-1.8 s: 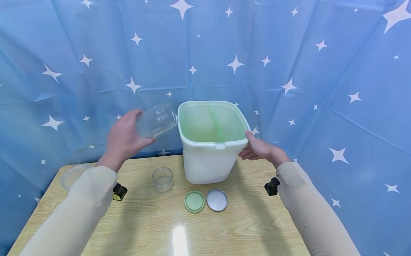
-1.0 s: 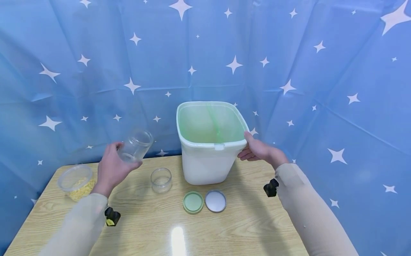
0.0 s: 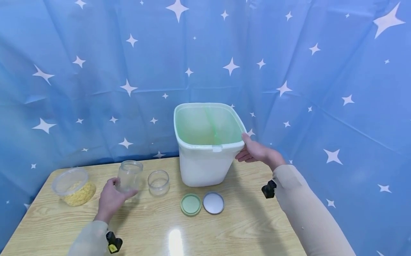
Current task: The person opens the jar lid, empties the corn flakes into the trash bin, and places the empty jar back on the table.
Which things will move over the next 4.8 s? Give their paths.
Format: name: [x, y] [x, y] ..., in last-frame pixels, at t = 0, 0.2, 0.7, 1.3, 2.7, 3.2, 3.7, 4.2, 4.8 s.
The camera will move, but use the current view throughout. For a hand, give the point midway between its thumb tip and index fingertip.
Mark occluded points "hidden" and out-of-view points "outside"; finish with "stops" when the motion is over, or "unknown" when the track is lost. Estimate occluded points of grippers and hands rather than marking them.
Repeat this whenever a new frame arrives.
left hand: [132, 185] [133, 187] [138, 186] [139, 185] [104, 194] [76, 204] [79, 193] [77, 195] [77, 197]

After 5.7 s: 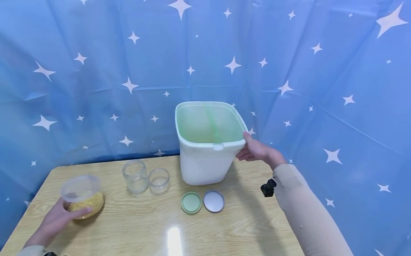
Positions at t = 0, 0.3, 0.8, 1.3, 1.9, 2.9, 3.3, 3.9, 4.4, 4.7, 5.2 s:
wide clear plastic corn flake jar: [89, 199] [93, 202] [109, 209] [127, 211] [142, 208] [165, 207] stops
clear plastic lid: [87, 189] [92, 192] [110, 198] [128, 201] [145, 199] [176, 197] [179, 197] stops
right hand: [245, 143] [245, 143] [245, 143] [250, 143] [248, 178] [186, 189] [182, 194] [183, 194] [182, 200] [183, 202] [183, 192]

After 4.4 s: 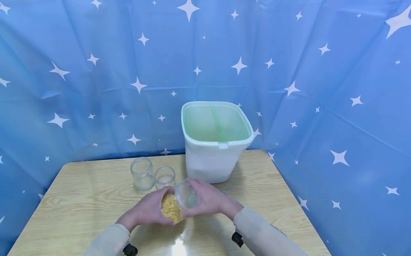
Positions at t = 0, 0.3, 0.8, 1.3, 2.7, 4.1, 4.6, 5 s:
right hand: [188, 198] [188, 200] [189, 190] [187, 199] [192, 187] [189, 192] [187, 197] [187, 197]

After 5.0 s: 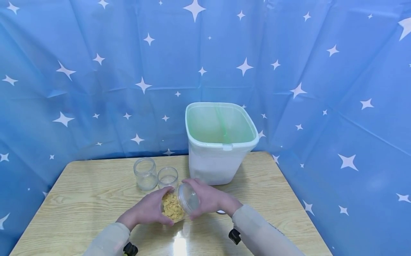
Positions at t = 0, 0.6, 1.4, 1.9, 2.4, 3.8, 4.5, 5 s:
wide clear plastic corn flake jar: [174, 205] [175, 204] [173, 203] [172, 203] [169, 204] [168, 202] [167, 201] [167, 197]
clear plastic lid: [189, 198] [189, 198] [190, 197] [198, 194] [217, 196] [242, 198] [243, 200] [245, 201]
left hand: [179, 205] [179, 205] [178, 205] [174, 204] [170, 205] [169, 203] [168, 201] [168, 198]
right hand: [190, 199] [192, 189] [192, 198] [199, 193] [218, 195] [251, 198] [253, 204] [259, 191]

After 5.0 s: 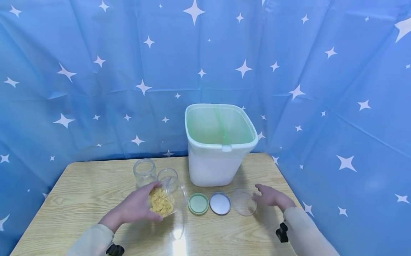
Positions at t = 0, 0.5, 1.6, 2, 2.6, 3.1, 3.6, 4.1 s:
wide clear plastic corn flake jar: [166, 198] [167, 179] [166, 130] [172, 120] [180, 115] [185, 114] [189, 114] [192, 116]
left hand: [167, 199] [169, 180] [167, 132] [172, 121] [180, 114] [184, 110] [185, 107] [188, 106]
right hand: [258, 192] [258, 163] [256, 145] [254, 144] stops

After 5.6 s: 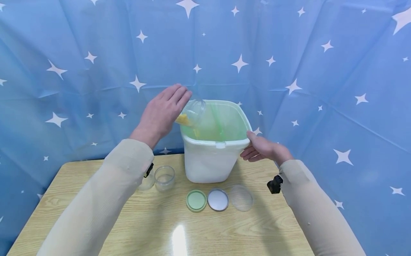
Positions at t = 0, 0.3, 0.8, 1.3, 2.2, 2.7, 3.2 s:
wide clear plastic corn flake jar: [189, 112] [190, 113] [190, 112] [183, 111] [159, 117] [140, 129] [121, 144]
left hand: [184, 101] [184, 102] [185, 101] [177, 102] [157, 118] [139, 131] [120, 146]

